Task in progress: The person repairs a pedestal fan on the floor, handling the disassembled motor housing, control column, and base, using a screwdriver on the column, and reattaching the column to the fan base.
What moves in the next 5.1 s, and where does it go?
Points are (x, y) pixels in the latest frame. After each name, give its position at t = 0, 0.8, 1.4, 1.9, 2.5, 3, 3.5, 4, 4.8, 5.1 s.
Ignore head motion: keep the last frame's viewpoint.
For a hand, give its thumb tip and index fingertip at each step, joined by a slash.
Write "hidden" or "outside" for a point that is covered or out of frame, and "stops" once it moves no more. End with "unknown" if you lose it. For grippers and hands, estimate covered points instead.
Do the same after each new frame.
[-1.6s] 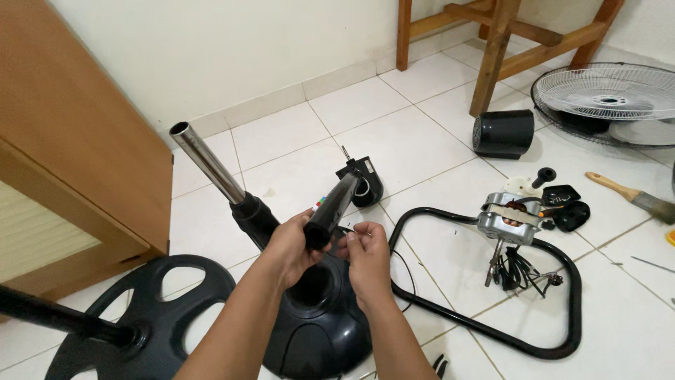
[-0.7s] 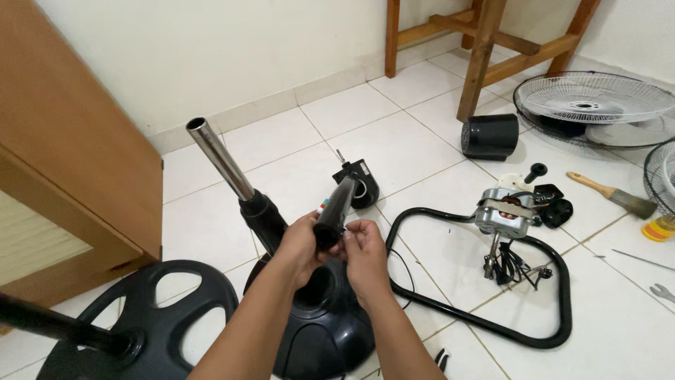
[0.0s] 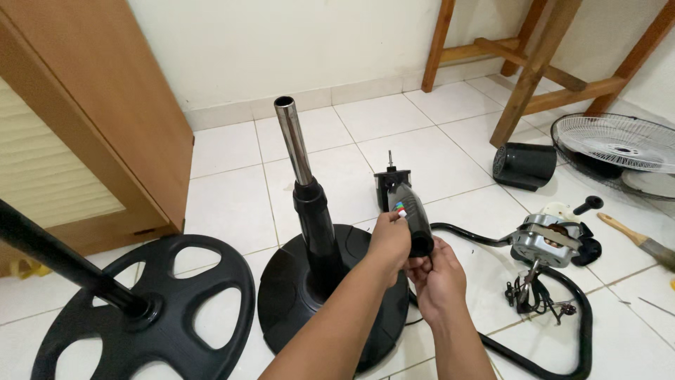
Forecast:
black fan control column with motor head: (406, 208) (409, 211) (409, 213) (407, 212) (418, 208) (424, 210) (419, 211) (428, 213) (428, 222) (432, 229)
left hand: (402, 215)/(404, 214) (409, 223)/(407, 221) (413, 227)/(411, 224) (411, 232)/(414, 222) (427, 239)/(422, 237) (432, 269)/(422, 255) (430, 265)/(420, 256) (427, 263)/(420, 250) (411, 273)/(407, 261) (414, 283)/(411, 273)
right hand: (436, 241)/(425, 238) (445, 251)/(426, 262) (444, 256)/(430, 264) (438, 258)/(425, 266) (430, 257)/(424, 250) (429, 257)/(428, 250) (430, 258)/(426, 253) (428, 259)/(423, 252) (410, 260)/(391, 253) (416, 272)/(399, 260)

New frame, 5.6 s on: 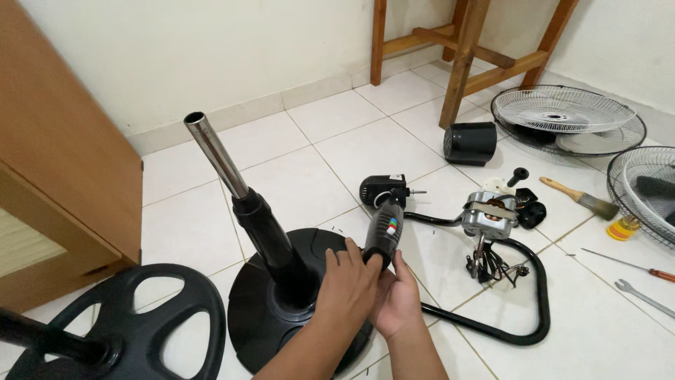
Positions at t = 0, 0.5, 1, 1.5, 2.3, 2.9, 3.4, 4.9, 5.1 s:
black fan control column with motor head: (387, 221) (384, 220) (383, 221) (383, 223) (384, 226) (376, 229) (376, 232) (388, 225) (390, 222)
left hand: (370, 273)/(367, 263) (364, 276)/(362, 261) (365, 281)/(363, 266) (366, 289)/(360, 266) (374, 311)/(365, 283) (376, 313)/(353, 280) (372, 333)/(351, 281) (367, 256)/(370, 266) (368, 262)/(379, 266)
right hand: (401, 252)/(364, 253) (373, 267)/(350, 261) (367, 265)/(343, 261) (393, 263)/(357, 261) (395, 255)/(360, 264) (378, 256)/(346, 270) (376, 256)/(345, 268) (380, 260)/(372, 257) (375, 260)/(375, 256)

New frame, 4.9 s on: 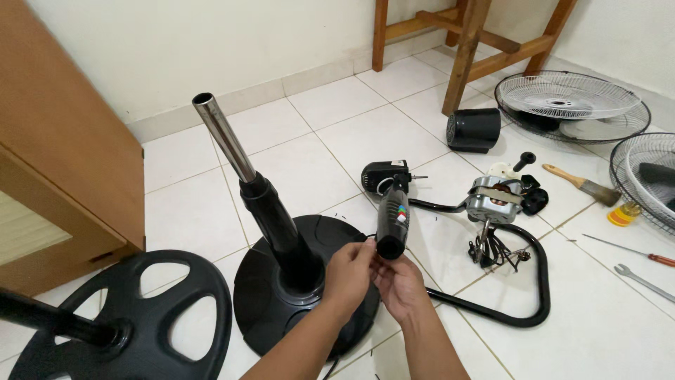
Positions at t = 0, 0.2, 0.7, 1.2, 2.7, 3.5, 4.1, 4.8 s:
black fan control column with motor head: (392, 210) (394, 208) (395, 210) (395, 208) (395, 207) (393, 200) (403, 190) (410, 184)
orange-handled screwdriver: (634, 250) (634, 250) (634, 250) (634, 250) (634, 250) (634, 250) (612, 250) (554, 171)
left hand: (372, 241)/(375, 251) (373, 247)/(383, 251) (375, 251)/(387, 258) (377, 246)/(387, 252) (376, 240)/(390, 250) (359, 235)/(371, 237) (379, 226)/(391, 230) (404, 211)/(416, 220)
right hand: (384, 245)/(376, 242) (379, 245)/(379, 241) (384, 251)/(386, 250) (411, 240)/(388, 243) (414, 243)/(394, 252) (581, 257)/(587, 245) (575, 251)/(573, 249) (528, 159)/(520, 144)

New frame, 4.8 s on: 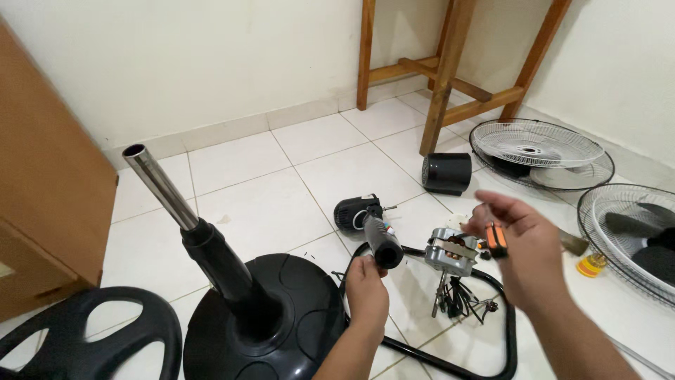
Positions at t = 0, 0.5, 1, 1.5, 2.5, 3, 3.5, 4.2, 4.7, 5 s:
black fan control column with motor head: (374, 229) (376, 240) (377, 242) stops
orange-handled screwdriver: (494, 234) (464, 282) (443, 286) (453, 280) (450, 280) (444, 279) (443, 281) (440, 288) (438, 288) (436, 294)
left hand: (367, 257)/(380, 266) (368, 274)/(383, 281) (365, 279)/(380, 289) (367, 283)/(383, 290) (368, 290)/(372, 291) (369, 292)/(372, 288) (369, 292)/(381, 296) (365, 296)/(372, 290) (368, 293)/(361, 286) (364, 296)/(359, 287)
right hand: (482, 214)/(475, 197) (417, 282)/(420, 278) (401, 285)/(403, 280) (408, 282)/(409, 278) (406, 285)/(407, 283) (404, 285)/(403, 283) (404, 288)/(403, 285) (401, 290)/(402, 285) stops

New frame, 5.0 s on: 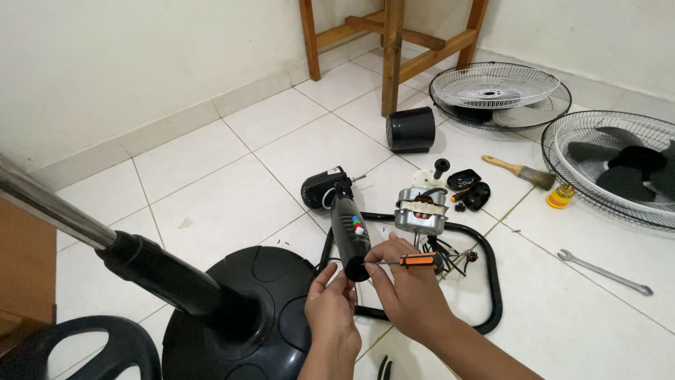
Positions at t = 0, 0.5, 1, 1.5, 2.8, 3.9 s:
left hand: (342, 273)/(336, 265) (337, 276)/(338, 273) (343, 274)/(332, 268) (340, 278)/(340, 273) (339, 272)/(353, 290) (341, 272)/(349, 287)
right hand: (370, 266)/(371, 260) (370, 272)/(370, 268) (374, 270)/(374, 266) (371, 273)/(372, 271) (375, 269)/(373, 263) (374, 278)/(372, 275)

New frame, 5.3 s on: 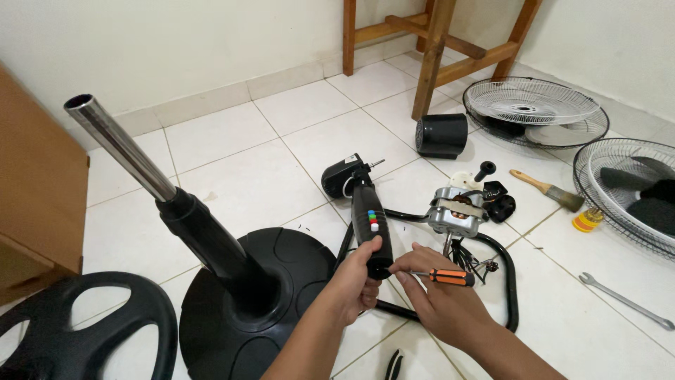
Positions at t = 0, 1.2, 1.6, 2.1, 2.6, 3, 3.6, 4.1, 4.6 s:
black fan control column with motor head: (366, 210) (358, 206) (356, 207) (355, 208) (355, 208) (358, 205) (357, 199) (369, 204) (376, 210)
orange-handled screwdriver: (433, 275) (395, 304) (416, 336) (420, 342) (425, 348) (429, 354) stops
left hand: (377, 237)/(373, 270) (360, 231)/(364, 263) (354, 230)/(368, 261) (351, 232)/(372, 260) (350, 233)/(370, 256) (357, 229)/(384, 252) (359, 219)/(378, 238) (372, 230)/(355, 239) (374, 282)/(384, 268)
right hand: (402, 275)/(399, 269) (406, 315)/(405, 311) (428, 334)/(423, 333) (370, 283)/(376, 273) (367, 287)/(367, 279) (388, 277)/(390, 275) (392, 242)/(384, 241) (392, 246)/(382, 242) (401, 264)/(388, 253)

